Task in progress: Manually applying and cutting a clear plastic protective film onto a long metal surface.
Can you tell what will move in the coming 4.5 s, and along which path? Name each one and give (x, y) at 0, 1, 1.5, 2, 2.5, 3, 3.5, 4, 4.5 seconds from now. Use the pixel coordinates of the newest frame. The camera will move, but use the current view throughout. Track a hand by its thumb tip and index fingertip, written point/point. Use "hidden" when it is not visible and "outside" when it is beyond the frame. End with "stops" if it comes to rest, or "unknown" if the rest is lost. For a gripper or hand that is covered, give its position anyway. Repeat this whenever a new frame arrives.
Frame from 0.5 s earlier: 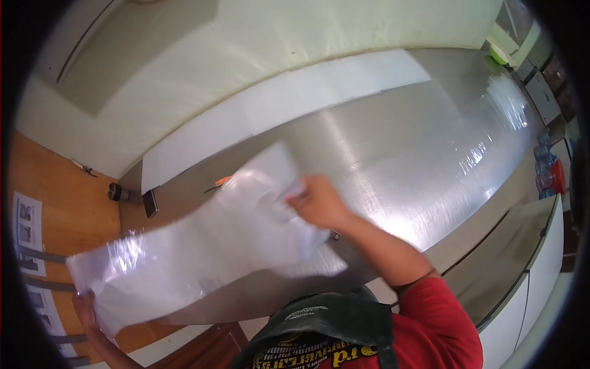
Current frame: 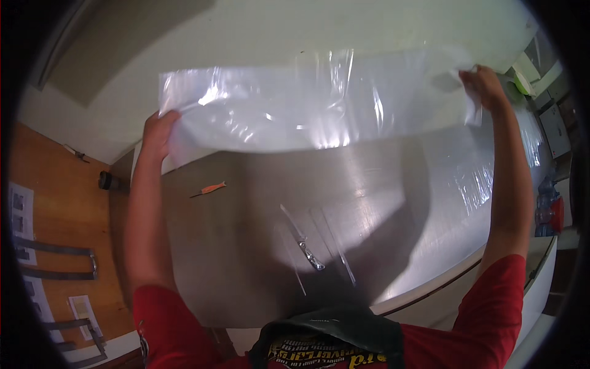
long folded stack of translucent plastic film: (318, 101) (334, 98) (328, 97) (323, 94) (323, 95) (326, 93) (328, 95) (326, 95) (337, 97)
left hand: (175, 115)/(177, 112) (245, 105)/(238, 104) (248, 104)/(237, 108) (237, 140)/(245, 117) (236, 142)/(248, 124) (251, 142)/(254, 116) (266, 135)/(274, 120) (258, 123)/(258, 119) (252, 124)/(249, 116)
right hand: (461, 69)/(464, 77) (443, 70)/(447, 69) (434, 75)/(444, 68) (401, 124)/(405, 100) (418, 157)/(426, 135) (423, 167)/(431, 144) (426, 174)/(436, 151) (429, 177)/(440, 155) (433, 183)/(445, 160)

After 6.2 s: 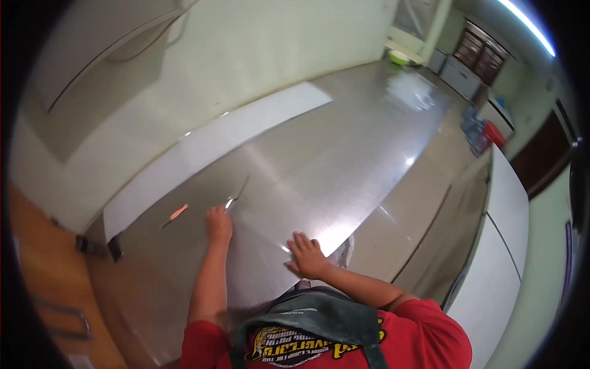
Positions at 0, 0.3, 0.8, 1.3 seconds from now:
cut piece of clear plastic film: (269, 258) (285, 248) (261, 269) (240, 278)
left hand: (230, 210)/(228, 209) (270, 259)/(264, 248) (221, 306)/(213, 295) (195, 321)/(180, 320)
right hand: (289, 263)/(291, 241) (300, 250)/(303, 230) (307, 245)/(308, 226) (297, 235)/(297, 212)

